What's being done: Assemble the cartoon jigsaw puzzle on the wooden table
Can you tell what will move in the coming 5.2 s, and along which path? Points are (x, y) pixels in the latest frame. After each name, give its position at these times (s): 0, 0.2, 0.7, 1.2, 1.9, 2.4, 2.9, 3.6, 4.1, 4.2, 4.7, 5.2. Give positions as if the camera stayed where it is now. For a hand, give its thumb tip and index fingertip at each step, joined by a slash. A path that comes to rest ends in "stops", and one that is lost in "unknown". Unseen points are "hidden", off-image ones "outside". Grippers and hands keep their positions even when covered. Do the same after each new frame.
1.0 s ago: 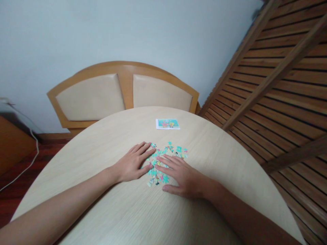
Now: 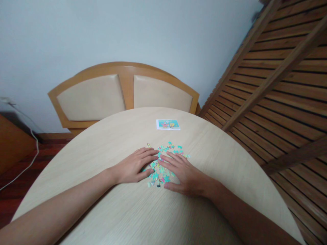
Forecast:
pile of small jigsaw pieces: (161, 167) (162, 167) (163, 167) (162, 167) (162, 167) (163, 167) (162, 166) (163, 166) (162, 166) (162, 166) (162, 163) (165, 159)
left hand: (154, 171)/(160, 159) (153, 172)/(161, 159) (153, 174)/(163, 160) (154, 173)/(164, 162) (153, 172)/(163, 162) (153, 172)/(164, 162) (153, 172)/(162, 161) (154, 167)/(163, 161) (153, 165)/(158, 156) (152, 165)/(158, 156) (155, 172)/(157, 155) (151, 159)/(154, 149)
right hand: (164, 189)/(158, 164) (164, 183)/(161, 160) (166, 181)/(162, 161) (166, 180)/(160, 166) (168, 183)/(161, 164) (166, 185)/(160, 162) (165, 182)/(162, 163) (166, 178)/(161, 157) (166, 182)/(160, 163) (166, 182)/(160, 165) (162, 192)/(155, 170) (157, 214)/(148, 178)

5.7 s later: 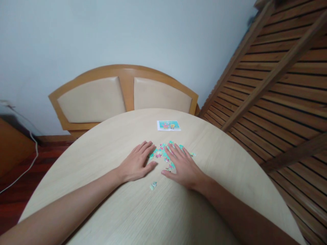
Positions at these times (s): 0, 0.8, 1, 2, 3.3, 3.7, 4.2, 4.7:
pile of small jigsaw pieces: (163, 154) (166, 151) (165, 146) (167, 143) stops
left hand: (156, 164)/(156, 147) (164, 159)/(159, 142) (165, 151)/(160, 138) (163, 156)/(159, 139) (168, 168)/(174, 157) (168, 165)/(173, 158) (168, 166)/(174, 161) (158, 148)/(160, 148)
right hand: (162, 173)/(164, 148) (164, 168)/(166, 142) (162, 157)/(164, 138) (176, 151)/(172, 140) (182, 146)/(178, 142) (179, 150)/(176, 146) (179, 151)/(177, 148) (180, 147)/(178, 147)

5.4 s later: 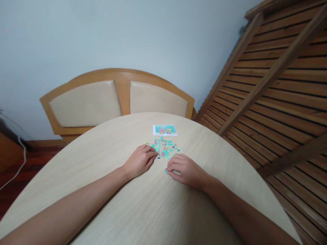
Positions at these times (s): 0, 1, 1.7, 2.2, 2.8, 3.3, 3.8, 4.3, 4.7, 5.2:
teal and white jigsaw piece: hidden hidden (181, 158) (173, 162) (164, 170) stops
left hand: (156, 157)/(160, 156) (158, 161)/(162, 161) (161, 182)/(170, 179) (162, 164)/(166, 164) (162, 167)/(166, 168) (162, 166)/(165, 168) (161, 167)/(165, 168) (162, 167)/(164, 169) (163, 171)/(165, 170) (161, 170)/(163, 169)
right hand: (168, 172)/(167, 173) (177, 156)/(172, 157) (186, 155)/(182, 151) (173, 160)/(172, 154) (170, 172)/(167, 166) (167, 176)/(165, 171) (168, 174)/(165, 168) (167, 174)/(165, 168) (167, 173)/(165, 168) (163, 174)/(164, 170)

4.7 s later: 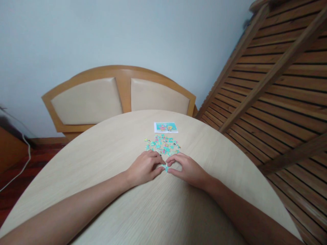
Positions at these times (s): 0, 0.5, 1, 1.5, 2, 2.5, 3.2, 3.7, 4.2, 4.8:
left hand: (164, 168)/(166, 166) (162, 167)/(164, 166) (162, 166)/(165, 165) (156, 161)/(161, 156) (156, 160)/(159, 158) (157, 161)/(161, 155) (157, 161)/(159, 152) (148, 151)/(149, 150) (146, 147)/(145, 140) (155, 160)/(160, 152)
right hand: (168, 170)/(166, 165) (164, 171)/(165, 166) (169, 173)/(165, 169) (167, 177)/(161, 158) (167, 176)/(161, 157) (168, 177)/(162, 160) (169, 172)/(164, 158) (172, 165)/(169, 155) (174, 160)/(172, 150) (172, 162)/(170, 151)

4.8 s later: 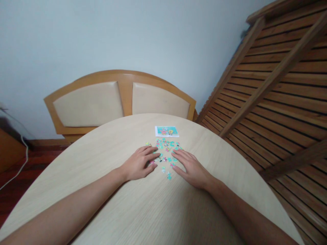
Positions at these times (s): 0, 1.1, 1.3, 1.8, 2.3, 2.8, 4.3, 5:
left hand: (156, 165)/(161, 156) (154, 158)/(157, 152) (154, 158)/(156, 149) (154, 159)/(157, 149) (156, 159)/(160, 152) (159, 170)/(167, 164) (161, 176)/(165, 172) (154, 178)/(166, 180)
right hand: (173, 167)/(170, 155) (155, 153)/(156, 142) (155, 160)/(155, 147) (154, 151)/(153, 141) (168, 160)/(164, 151) (173, 164)/(168, 158) (167, 180)/(166, 172) (170, 177)/(169, 172)

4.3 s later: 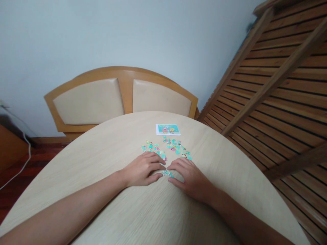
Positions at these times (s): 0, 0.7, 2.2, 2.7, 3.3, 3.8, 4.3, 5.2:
left hand: (162, 175)/(167, 171) (156, 177)/(167, 180) (163, 179)/(168, 173) (166, 179)/(168, 175) (167, 181)/(167, 176) (162, 169)/(166, 163) (162, 169)/(165, 168) (165, 174)/(166, 176)
right hand: (169, 179)/(168, 171) (171, 176)/(170, 171) (171, 180)/(170, 173) (169, 181)/(168, 174) (169, 181)/(167, 176) (171, 186)/(166, 181) stops

